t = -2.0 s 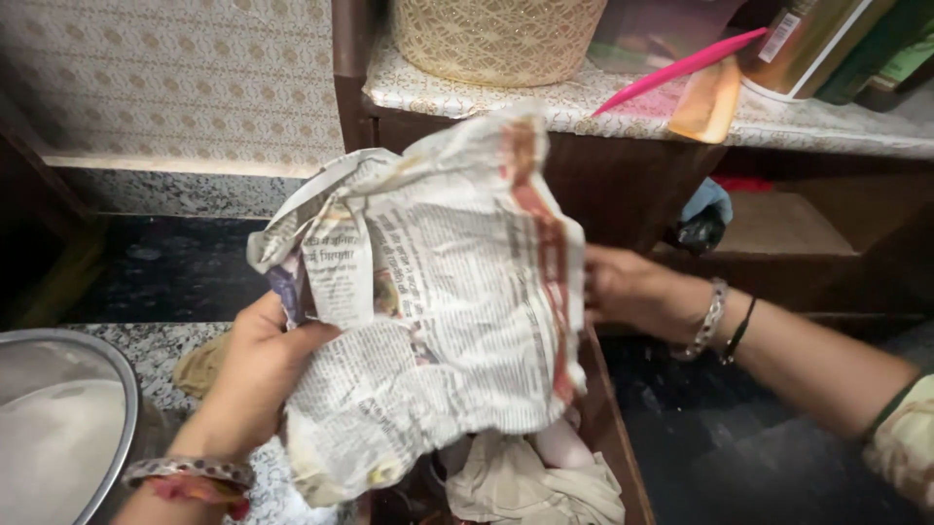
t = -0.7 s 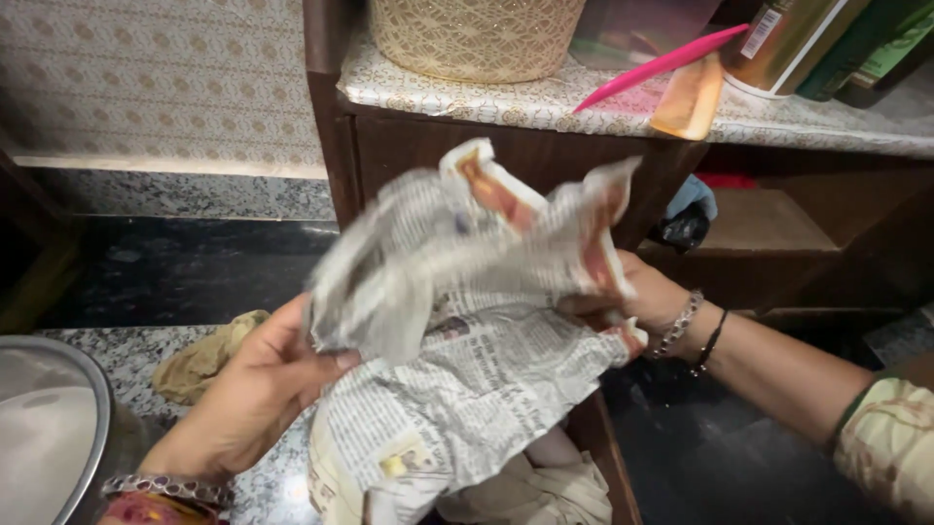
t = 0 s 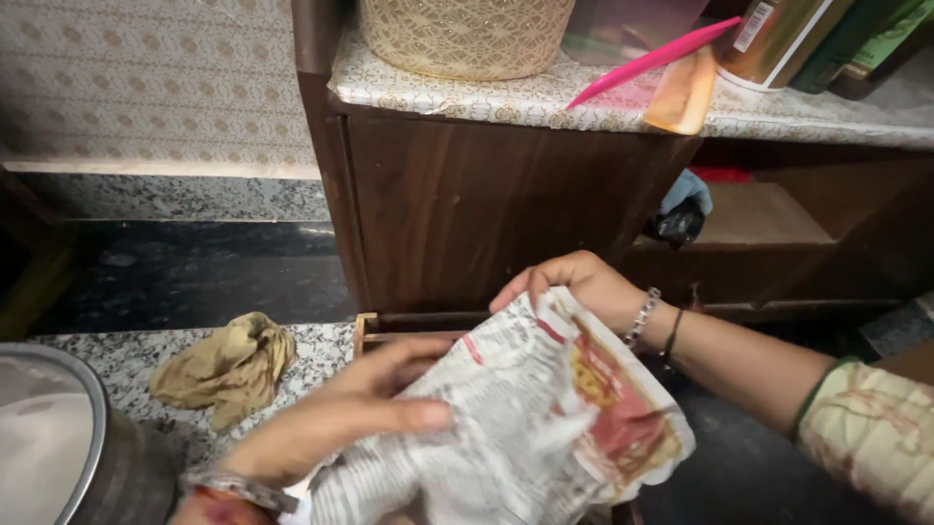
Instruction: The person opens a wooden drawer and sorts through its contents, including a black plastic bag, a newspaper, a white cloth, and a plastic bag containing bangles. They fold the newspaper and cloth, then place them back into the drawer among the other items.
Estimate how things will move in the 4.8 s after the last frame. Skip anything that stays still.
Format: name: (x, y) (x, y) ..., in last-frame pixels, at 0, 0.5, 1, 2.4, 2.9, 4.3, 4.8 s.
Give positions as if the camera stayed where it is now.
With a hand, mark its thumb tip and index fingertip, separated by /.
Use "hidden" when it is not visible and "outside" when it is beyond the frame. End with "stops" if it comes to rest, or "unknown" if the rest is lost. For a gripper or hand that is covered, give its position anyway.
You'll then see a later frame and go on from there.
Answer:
crumpled newspaper sheet: (504, 416) (453, 379) (463, 334) (454, 330) (460, 334) (475, 359) (389, 322)
left hand: (446, 409)/(457, 348) (438, 385)/(437, 355) (439, 372)/(459, 317) (468, 399)/(413, 293) (405, 340)/(348, 292) (440, 365)/(434, 325) (413, 306)/(421, 284)
right hand: (525, 307)/(543, 314) (483, 326)/(463, 256) (511, 356)/(502, 174) (499, 370)/(474, 298) (503, 332)/(482, 294) (505, 392)/(479, 301) (435, 422)/(432, 321)

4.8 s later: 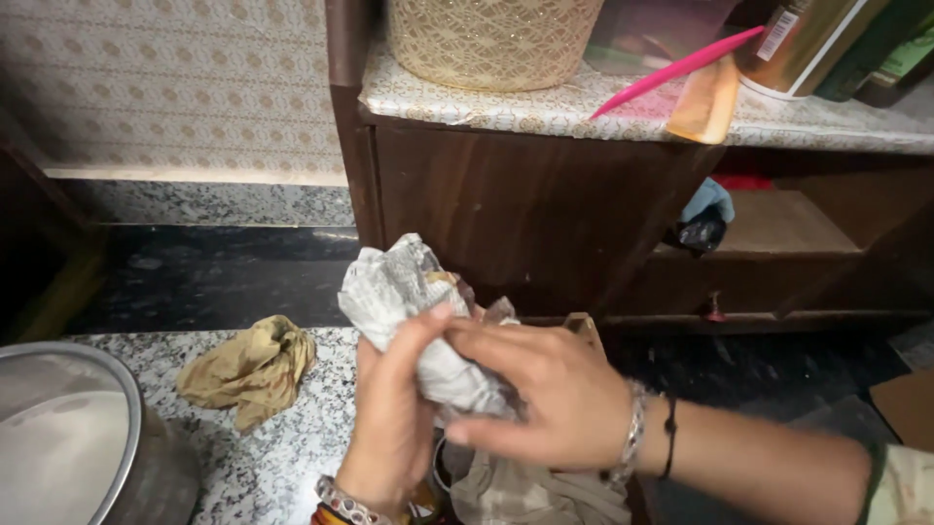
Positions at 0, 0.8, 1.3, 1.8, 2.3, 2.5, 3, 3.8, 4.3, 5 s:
crumpled newspaper sheet: (416, 321) (442, 304) (503, 393) (431, 330) (419, 325) (464, 353) (724, 367) (666, 347) (670, 358) (670, 358)
small green and clear packet: hidden hidden hidden hidden hidden hidden (600, 345) (600, 345) (600, 345) (508, 363)
yellow bangle: hidden hidden hidden hidden hidden hidden (600, 326) (600, 326) (600, 326) (477, 390)
left hand: (440, 305)/(445, 285) (392, 294)/(434, 254) (440, 262)/(446, 297) (341, 263)/(372, 279) (326, 236)/(323, 244) (375, 258)/(389, 301) (724, 377)/(735, 337) (655, 391)/(635, 354) (607, 371)/(608, 353) (452, 395)/(455, 384)
right hand: (461, 420)/(458, 320) (465, 215)/(496, 193) (447, 276)/(478, 293) (415, 328)/(444, 221) (451, 351)/(441, 294) (478, 364)/(487, 317) (747, 368)/(712, 348) (673, 379)/(663, 352) (637, 348)/(631, 326) (530, 456)/(506, 404)

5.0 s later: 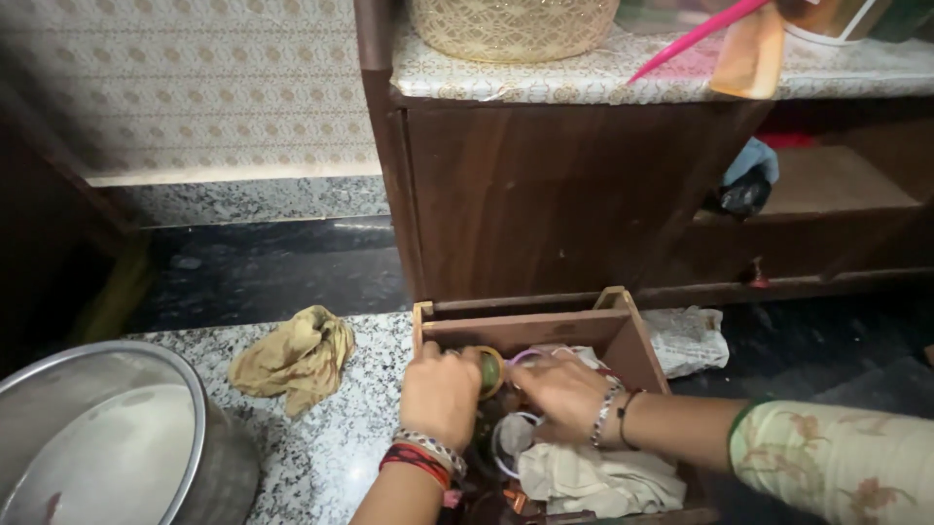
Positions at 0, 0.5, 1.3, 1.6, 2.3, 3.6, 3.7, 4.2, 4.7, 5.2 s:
cream white cloth: (598, 478) (598, 478) (598, 478) (598, 478) hidden (597, 454) (587, 462) (540, 335) (593, 310) (630, 259)
small green and clear packet: (502, 342) (465, 353) (501, 364) (517, 347) (833, 110) (799, 39) stops
left hand: (460, 378)/(462, 367) (440, 367)/(437, 348) (491, 381)/(478, 371) (514, 373)/(474, 301) (741, 140)/(713, 97) (552, 463)/(542, 422) (548, 436)/(539, 429) (493, 280)/(469, 287) (442, 293)/(457, 278) (439, 237)/(450, 246)
right hand: (541, 436)/(515, 385) (586, 436)/(555, 419) (526, 341)/(533, 347) (536, 333)/(520, 313) (807, 157)/(873, 73) (609, 463)/(583, 395) (594, 462)/(569, 410) (557, 326)/(551, 295) (685, 290)/(662, 287) (776, 177)/(761, 182)

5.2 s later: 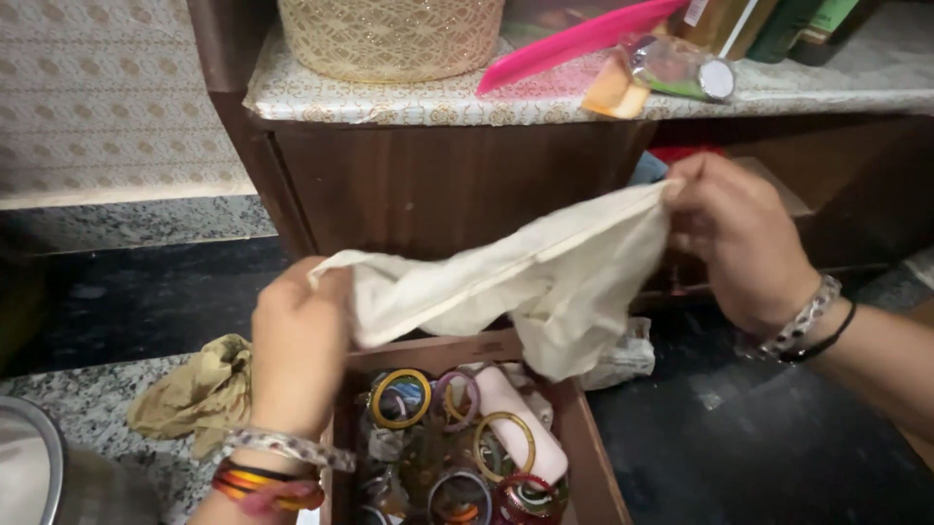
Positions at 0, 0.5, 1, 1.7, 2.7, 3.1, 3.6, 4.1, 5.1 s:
cream white cloth: (533, 284) (576, 305) (515, 432) (527, 385) (529, 326) (545, 395) (501, 367) (505, 370) (516, 284)
left hand: (340, 271)/(358, 278) (312, 263)/(393, 285) (436, 404)/(428, 400) (360, 349)/(334, 312) (325, 291)/(312, 311) (504, 316)/(481, 267) (454, 321)/(492, 285) (444, 439)/(501, 342) (442, 331)/(412, 252)
right hand: (660, 202)/(651, 206) (651, 153)/(632, 157) (662, 478)/(696, 474) (686, 329)/(674, 312) (767, 218)/(772, 233) (519, 307)/(515, 318) (537, 367)/(496, 281) (538, 258)/(553, 247) (590, 263)/(566, 243)

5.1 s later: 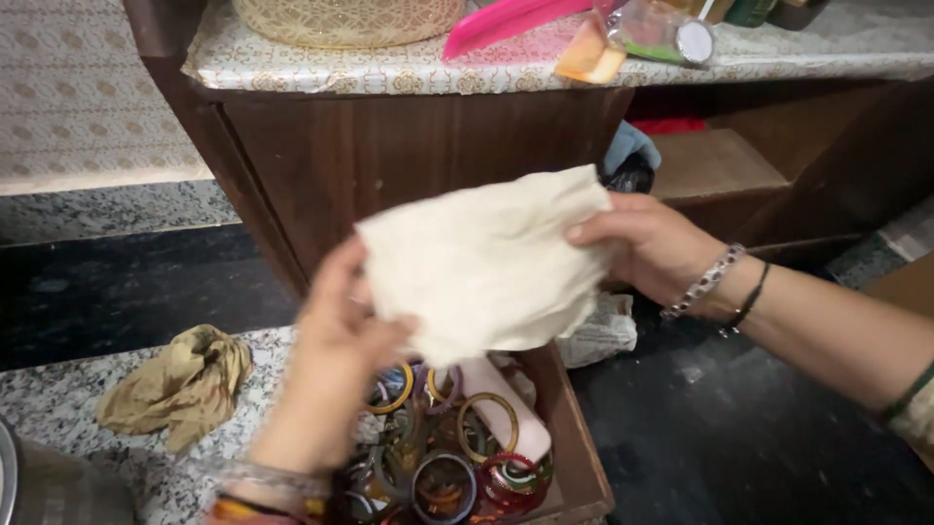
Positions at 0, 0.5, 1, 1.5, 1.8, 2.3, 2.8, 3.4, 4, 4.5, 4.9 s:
cream white cloth: (485, 262) (633, 291) (611, 314) (595, 301) stops
pale pink glasses case: (505, 408) (505, 408) (505, 408) (505, 408) (508, 405) (508, 403) (510, 350) (518, 353) (494, 382) (494, 436) (494, 436)
white bag with red print: hidden hidden (516, 376) (516, 376) (516, 376) (516, 376) (516, 376) (516, 376) (494, 360) (479, 348) (478, 361)
golden brown bangle: (489, 427) (489, 427) (489, 427) (489, 427) (471, 421) (444, 411) (421, 402) (415, 403) (399, 398) (378, 425) hidden
yellow bangle: (387, 386) (387, 386) (387, 386) (387, 386) (387, 386) (406, 368) (388, 373) stops
left hand: (414, 315)/(382, 234) (573, 333)/(565, 289) (473, 316)/(458, 281) (503, 428)/(485, 362) (475, 408)/(472, 375) (407, 389)/(403, 357) (447, 455)/(460, 412) (442, 445)/(449, 414) (433, 452)/(423, 438) (414, 456)/(408, 449) (435, 450)/(403, 398)
right hand: (568, 242)/(544, 221) (649, 295)/(638, 279) (642, 313)/(664, 298) (503, 366)/(502, 349) (506, 401)/(487, 348) (480, 424)/(494, 352) (502, 364)/(500, 307) (515, 367)/(506, 308) (493, 408)/(481, 342) (503, 371)/(500, 358) (494, 372)/(491, 347)

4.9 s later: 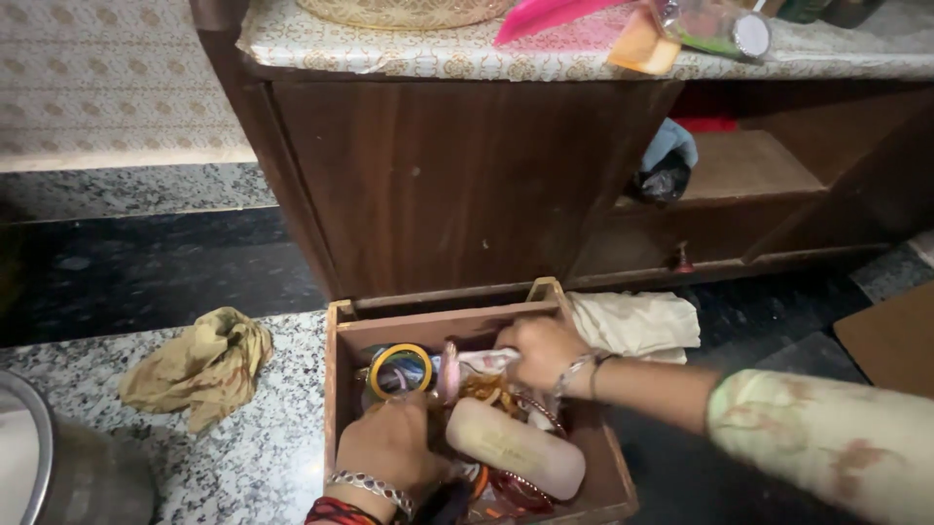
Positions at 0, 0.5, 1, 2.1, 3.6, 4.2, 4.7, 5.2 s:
pale pink glasses case: (515, 448) (515, 448) (515, 448) (515, 448) (533, 474) (519, 466) stops
white bag with red print: (493, 365) (512, 320) (472, 291) (490, 310) (712, 372) stops
pink and blue printed plastic bag: (403, 370) hidden hidden hidden (379, 382) (368, 393) (429, 374) (442, 348)
left hand: (448, 455)/(416, 400) (434, 386)/(412, 338) (429, 307)/(429, 296) (342, 299)/(322, 291) (516, 461)/(469, 414) (415, 425)/(414, 440) (394, 422)/(399, 382) (381, 359)/(372, 354)
right hand: (508, 375)/(505, 349) (538, 299)/(540, 287) (513, 270)/(508, 236) (500, 290)/(462, 250) (431, 371)/(399, 368) (407, 390)/(405, 382) (466, 339)/(459, 335) (503, 249)/(509, 245)

